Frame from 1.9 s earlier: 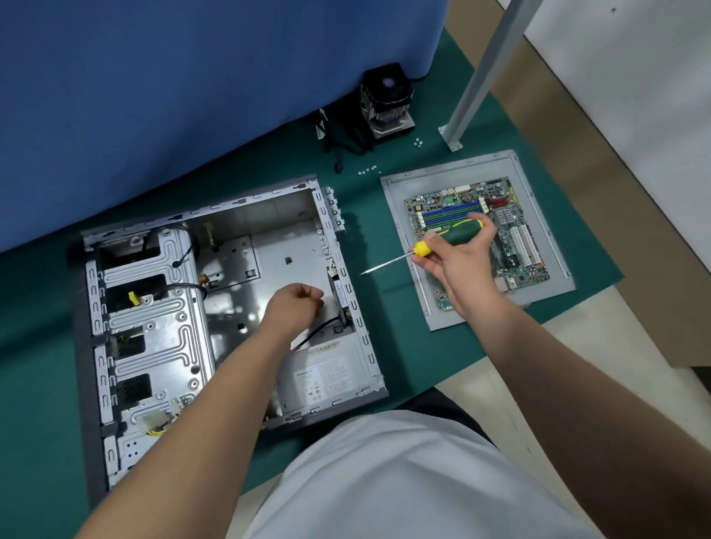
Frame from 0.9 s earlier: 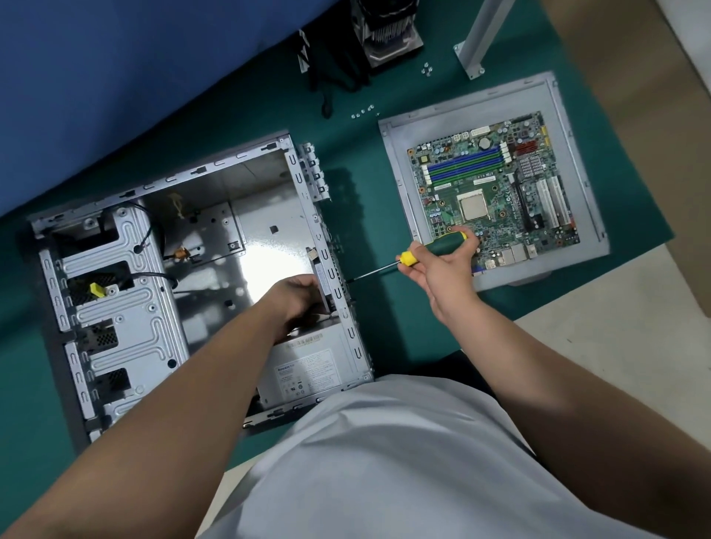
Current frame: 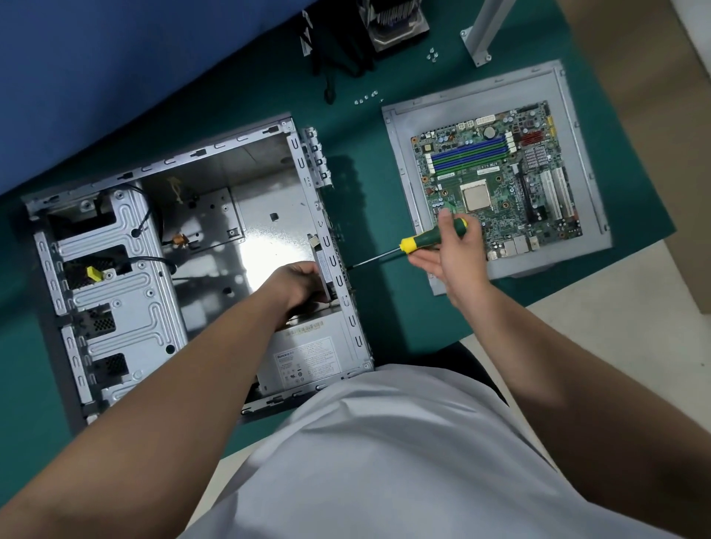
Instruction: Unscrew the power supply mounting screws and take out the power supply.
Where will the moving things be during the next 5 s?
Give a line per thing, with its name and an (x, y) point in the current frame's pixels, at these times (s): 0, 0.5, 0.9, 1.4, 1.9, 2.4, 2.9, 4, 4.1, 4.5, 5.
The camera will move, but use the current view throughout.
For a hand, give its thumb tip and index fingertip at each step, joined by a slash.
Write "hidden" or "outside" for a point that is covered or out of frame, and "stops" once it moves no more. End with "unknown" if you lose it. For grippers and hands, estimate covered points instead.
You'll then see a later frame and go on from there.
yellow and green screwdriver: (409, 246) (410, 245) (409, 246) (411, 247) (410, 246) (409, 243) (409, 244) (418, 241) (414, 231) (382, 223) (383, 227)
right hand: (442, 213)/(444, 220) (441, 199)/(446, 234) (449, 213)/(445, 233) (451, 217)/(441, 236) (444, 210)/(446, 236) (444, 208)/(437, 229) (442, 212)/(441, 230) (447, 236)/(446, 228) (444, 234)/(441, 226) (392, 248)/(403, 237) (358, 264)/(357, 256)

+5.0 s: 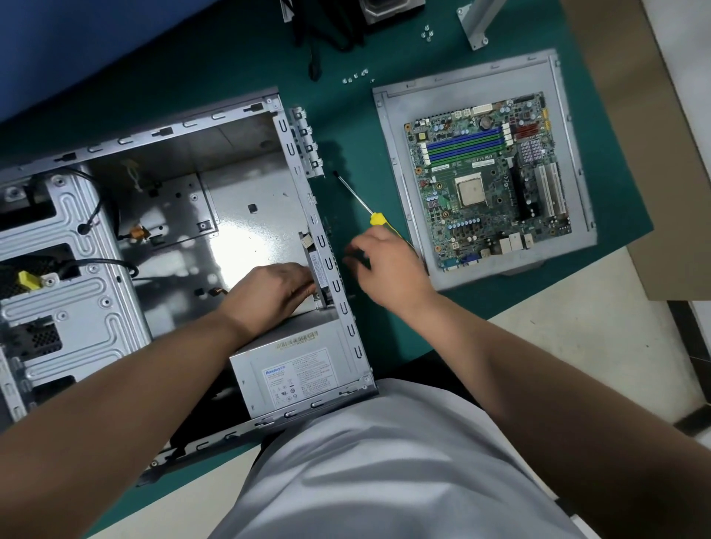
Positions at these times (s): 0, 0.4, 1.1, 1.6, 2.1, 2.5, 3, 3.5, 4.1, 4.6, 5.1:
small silver screw: hidden hidden hidden hidden hidden hidden (368, 174) (375, 159) hidden hidden (357, 83)
left hand: (314, 284)/(309, 287) (313, 284)/(311, 283) (314, 283)/(314, 283) (314, 283)/(312, 284) (314, 283)/(313, 284) (315, 282)/(313, 284) (313, 283)/(310, 284) (313, 281)/(313, 284) (313, 269)/(315, 281) (314, 271)/(314, 280) (313, 280)/(313, 283)
right hand: (350, 262)/(348, 253) (340, 265)/(339, 267) (342, 272)/(341, 265) (355, 259)/(355, 256) (355, 252)/(333, 236) (347, 231)/(346, 227) (381, 171)/(372, 175) (395, 159)/(382, 157) (380, 149)/(377, 154) (371, 83)/(357, 90) (370, 131)/(367, 129)

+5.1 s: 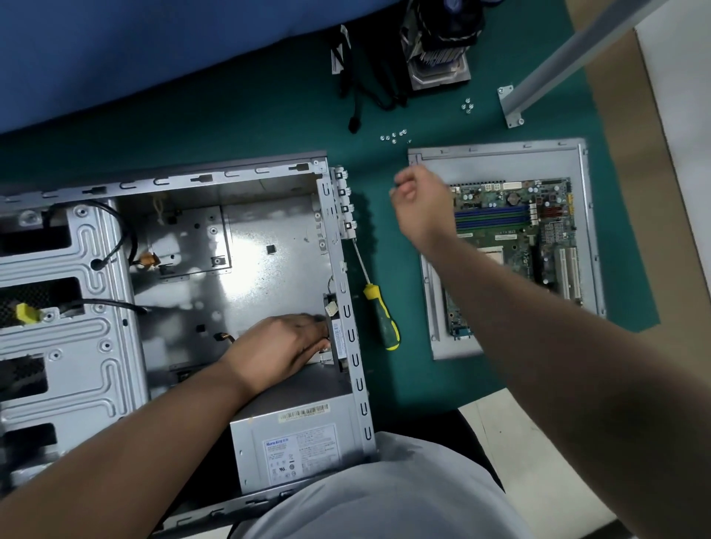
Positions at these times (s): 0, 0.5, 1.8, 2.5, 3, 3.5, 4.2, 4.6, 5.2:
yellow and green screwdriver: (371, 292) (383, 332) (474, 370) (478, 371) (473, 372) (479, 382) (470, 383) stops
left hand: (326, 339)/(323, 338) (329, 344)/(323, 342) (326, 345)/(324, 339) (318, 343)/(311, 346) (320, 345)/(311, 345) (314, 344)/(308, 345) (324, 345)/(314, 346) (320, 339)/(324, 349) (314, 342)/(329, 352)
right hand: (401, 191)/(398, 187) (371, 326)/(388, 305) (440, 307)/(479, 280) (436, 317)/(471, 294) (435, 318)/(469, 296) (434, 326)/(466, 305) (468, 304)/(461, 323) (467, 299)/(464, 323) (469, 294)/(457, 317)

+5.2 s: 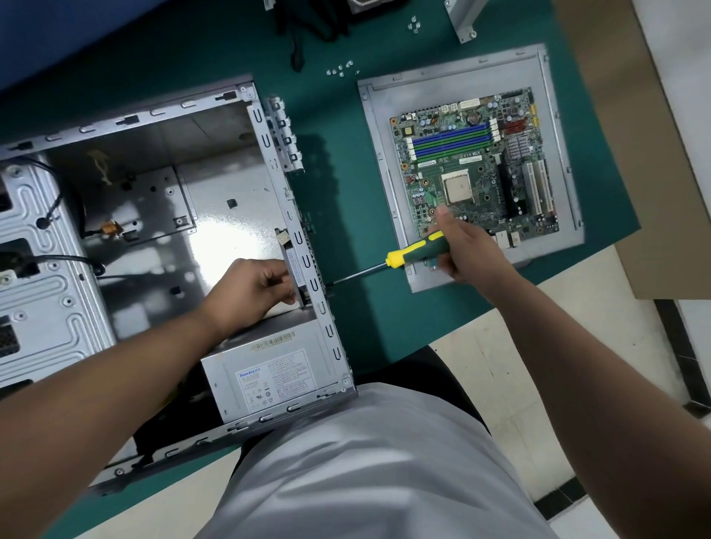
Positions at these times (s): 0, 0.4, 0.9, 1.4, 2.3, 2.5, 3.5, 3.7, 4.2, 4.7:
yellow and green screwdriver: (396, 259) (396, 259) (397, 262) (396, 258) (396, 261) (396, 259) (398, 262) (402, 261) (386, 212) (366, 204)
right hand: (432, 217)/(427, 244) (434, 228)/(431, 246) (433, 224)/(433, 248) (433, 235)/(437, 236) (432, 226)/(434, 244) (433, 232)/(430, 238) (426, 250)/(437, 240) (431, 254)/(441, 241) (406, 235)/(424, 231) (365, 221)/(381, 219)

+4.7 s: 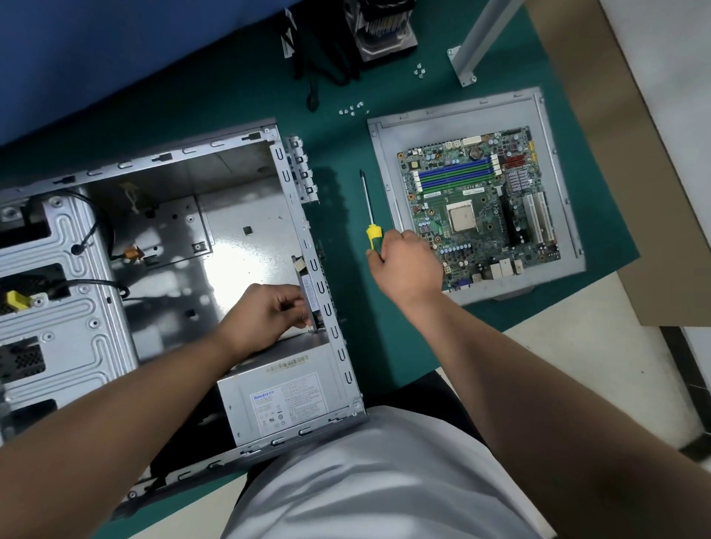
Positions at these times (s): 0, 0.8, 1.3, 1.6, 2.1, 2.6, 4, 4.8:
small silver screw: hidden hidden hidden hidden hidden (351, 271) (355, 111) hidden
left hand: (304, 312)/(318, 317) (307, 311)/(324, 312) (306, 311)/(323, 314) (305, 312)/(322, 316) (308, 311)/(324, 313) (306, 310)/(322, 313) (306, 312)/(322, 300) (244, 280)/(246, 256)
right hand: (374, 248)/(389, 246) (335, 299)/(341, 313) (335, 307)/(337, 310) (335, 310)/(339, 316) (352, 299)/(352, 297) (362, 260)/(361, 253) (370, 147)/(367, 140) (266, 246)/(267, 246)

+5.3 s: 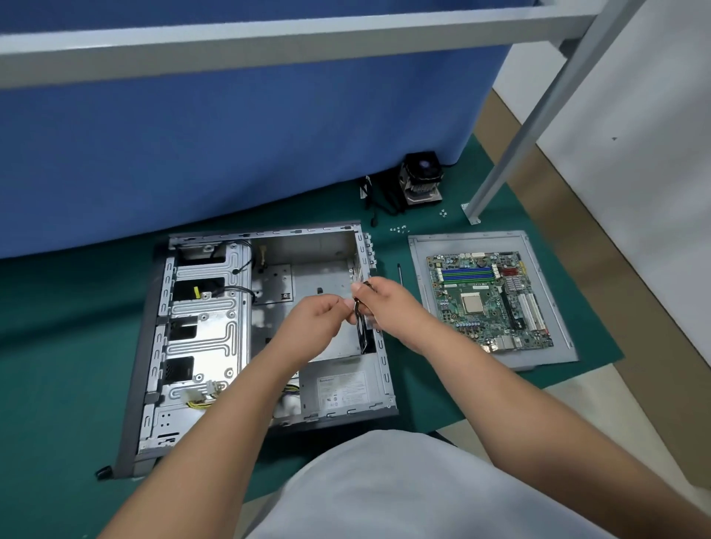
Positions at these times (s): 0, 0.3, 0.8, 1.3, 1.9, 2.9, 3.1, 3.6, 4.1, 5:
yellow and green screwdriver: (401, 279) (401, 279) (401, 279) (401, 279) (401, 279) (401, 279) (401, 279) (402, 300) (430, 289) hidden
black cable with port connector: (358, 298) (361, 300) (367, 296) (364, 288) (406, 208) (381, 194) stops
left hand: (348, 299)/(351, 324) (348, 308)/(339, 334) (357, 298)/(348, 329) (349, 281)/(323, 305) (303, 212)/(296, 226) (298, 216)/(292, 233) (300, 217)/(293, 235) (318, 225)/(306, 230) (319, 226)/(306, 233) (255, 341)/(246, 280)
right hand: (352, 281)/(356, 299) (367, 277)/(371, 298) (362, 288)/(379, 294) (374, 275)/(391, 285) (414, 207)/(411, 210) (396, 203)/(392, 203) (395, 229)/(395, 231) (408, 318)/(409, 305) (439, 305)/(439, 290) (353, 244)/(332, 219)

